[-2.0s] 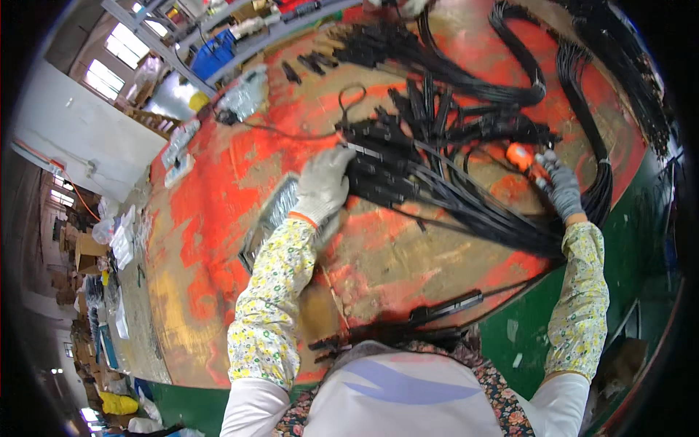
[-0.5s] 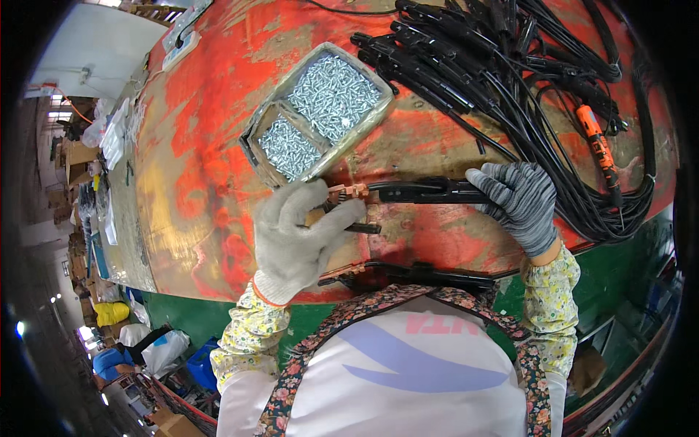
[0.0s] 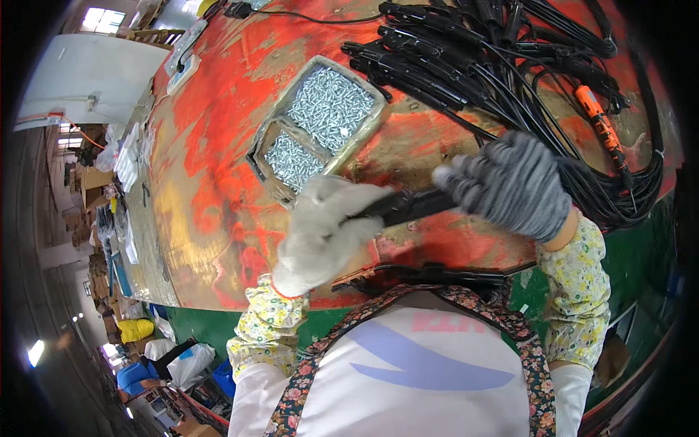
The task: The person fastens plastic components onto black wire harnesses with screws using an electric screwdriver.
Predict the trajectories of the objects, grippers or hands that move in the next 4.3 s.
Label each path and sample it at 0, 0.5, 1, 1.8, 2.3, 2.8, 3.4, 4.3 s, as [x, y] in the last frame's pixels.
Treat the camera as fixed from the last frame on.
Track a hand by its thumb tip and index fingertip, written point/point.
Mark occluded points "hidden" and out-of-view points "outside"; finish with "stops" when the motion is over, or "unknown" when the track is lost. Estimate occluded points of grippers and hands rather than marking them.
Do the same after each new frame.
orange and black electric screwdriver: [601, 122] [601, 122] [601, 122] [601, 122] [591, 105] [640, 93] [395, 10] [347, 36]
black plastic clamp handle with cable: [413, 205] [432, 172] [466, 196] [477, 162] [429, 188] [457, 179] [472, 178] [472, 194]
left hand: [375, 225]/[390, 195] [394, 164]/[421, 180] [455, 183]/[451, 145] [447, 189]/[455, 159] [438, 239]/[424, 204] [443, 225]/[444, 205] [430, 228]/[451, 199] [438, 224]/[460, 190]
right hand: [471, 187]/[448, 174] [470, 220]/[473, 204] [522, 104]/[510, 89] [539, 102]/[526, 74] [599, 122]/[595, 103] [636, 103]/[625, 93] [298, 7]/[295, 10] [263, 69]/[264, 30]

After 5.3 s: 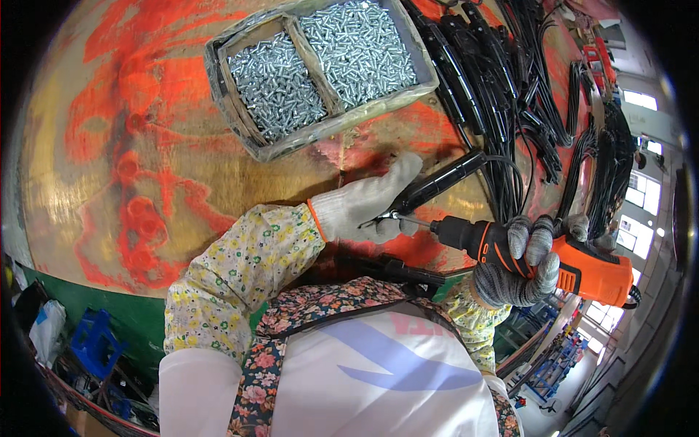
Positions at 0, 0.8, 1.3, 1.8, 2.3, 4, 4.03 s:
orange and black electric screwdriver: [541, 258] [528, 281] [591, 200] [511, 49] [580, 125] [570, 197] [567, 207]
black plastic clamp handle with cable: [431, 186] [440, 187] [443, 184] [428, 196] [446, 185] [447, 178] [447, 178]
left hand: [416, 154]/[409, 226] [425, 173]/[427, 210] [442, 206]/[434, 196] [431, 227]/[427, 191] [426, 231]/[426, 190] stops
right hand: [552, 258]/[580, 219] [506, 267]/[533, 237] [597, 190]/[613, 160] [506, 53]/[494, 45] [612, 115]/[613, 78] [605, 195]/[608, 157] [601, 204]/[606, 166]

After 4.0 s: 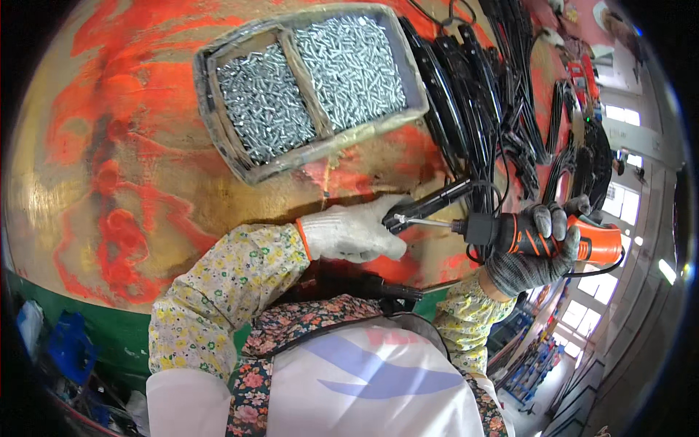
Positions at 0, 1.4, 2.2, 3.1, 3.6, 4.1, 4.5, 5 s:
orange and black electric screwdriver: [544, 237] [514, 317] [512, 312] [581, 258] [521, 236] [485, 211] stops
black plastic clamp handle with cable: [428, 204] [429, 206] [410, 202] [478, 97] [484, 98] [487, 105] stops
left hand: [403, 254]/[409, 211] [404, 256]/[402, 217] [392, 249]/[396, 219] [443, 63]/[470, 68] [484, 78]/[492, 49] [475, 74]/[478, 74] [465, 68]/[459, 58] [499, 46]/[494, 33]
right hand: [578, 237]/[585, 201] [492, 297]/[521, 276] [480, 307]/[549, 282] [573, 250]/[578, 254] [509, 238]/[532, 231] [484, 226]/[494, 206] stops

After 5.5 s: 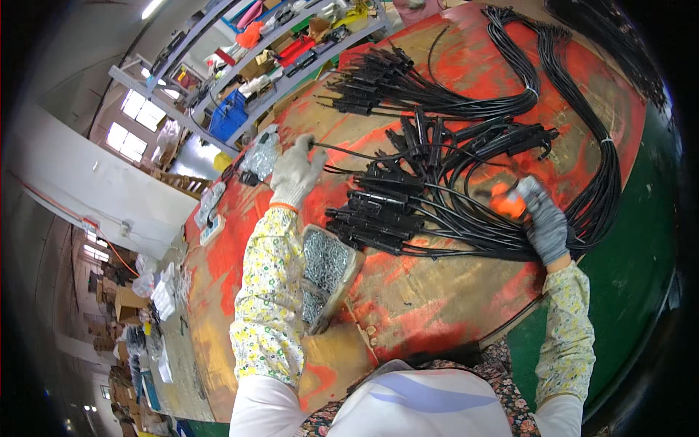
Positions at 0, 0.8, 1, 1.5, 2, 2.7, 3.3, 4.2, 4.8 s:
orange and black electric screwdriver: [516, 205] [517, 195] [517, 195] [517, 195] [517, 195] [517, 195] [517, 195] [450, 197] [365, 202]
black plastic clamp handle with cable: hidden [425, 358] [420, 354] [389, 325] [388, 325] [421, 304] [431, 293] [428, 297] [411, 298]
left hand: [323, 151]/[307, 137] [384, 382]/[387, 370] [380, 380]/[386, 370] [345, 349]/[341, 331] [370, 335]/[373, 318] [406, 296]/[406, 279] [430, 313]/[415, 279] [427, 332]/[432, 313] [405, 338]/[416, 312]
right hand: [534, 212]/[518, 186] [480, 359]/[464, 337] [464, 350]/[452, 332] [443, 301]/[421, 292] [417, 313]/[399, 308] [452, 221]/[442, 218] [444, 250]/[453, 229] [520, 178]/[519, 156] [353, 195]/[351, 195]

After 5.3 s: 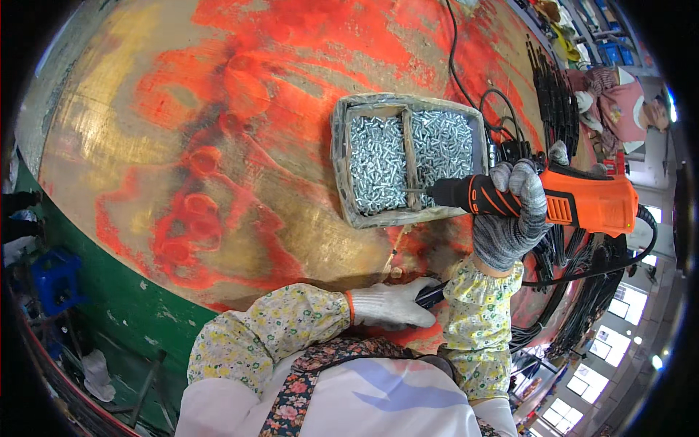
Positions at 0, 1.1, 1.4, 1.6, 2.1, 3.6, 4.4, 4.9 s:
orange and black electric screwdriver: [541, 197] [562, 319] [532, 357] [528, 359] [521, 366] [553, 204] [561, 217] [551, 205]
black plastic clamp handle with cable: [433, 294] [451, 281] [450, 276] [455, 277] [464, 274] [451, 279] [457, 274] [450, 280]
left hand: [434, 323]/[432, 286] [439, 276]/[431, 298] [439, 273]/[439, 272] [448, 263]/[446, 274] [459, 267]/[447, 291] [447, 315]/[440, 274] stops
right hand: [535, 186]/[558, 144] [589, 333]/[612, 298] [537, 367]/[584, 347] [527, 365]/[575, 349] [515, 364]/[543, 344] [541, 178]/[555, 163] [554, 195]/[575, 174] [534, 181]/[563, 161]

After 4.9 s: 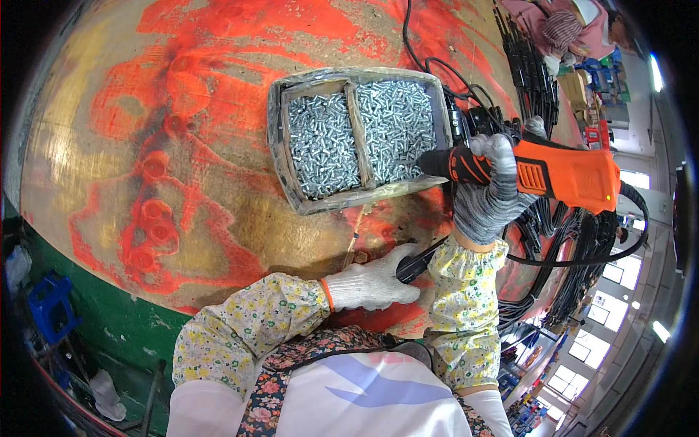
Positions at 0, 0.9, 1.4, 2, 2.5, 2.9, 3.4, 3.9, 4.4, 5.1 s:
orange and black electric screwdriver: [524, 170] [531, 179] [564, 227] [525, 315] [517, 322] [506, 355] [512, 355] [499, 355] [563, 363] [566, 352]
black plastic clamp handle with cable: [422, 260] [427, 255] [431, 254] [428, 248] [426, 248] [428, 250] [433, 253] [418, 241] [460, 176] [461, 177]
left hand: [422, 298]/[415, 254] [419, 297]/[413, 253] [419, 299]/[411, 255] [420, 298]/[415, 255] [415, 298]/[412, 255] [414, 301]/[406, 259] [419, 302]/[410, 266] [413, 297]/[406, 263] [468, 163]/[483, 157] [355, 192]/[365, 155]
right hand: [500, 144]/[534, 120] [509, 153]/[535, 131] [583, 225]/[597, 195] [541, 321]/[558, 293] [527, 328]/[547, 305] [498, 347]/[499, 350] [510, 328]/[505, 326] [513, 343]/[509, 345] [565, 354]/[573, 348] [572, 343]/[575, 349]

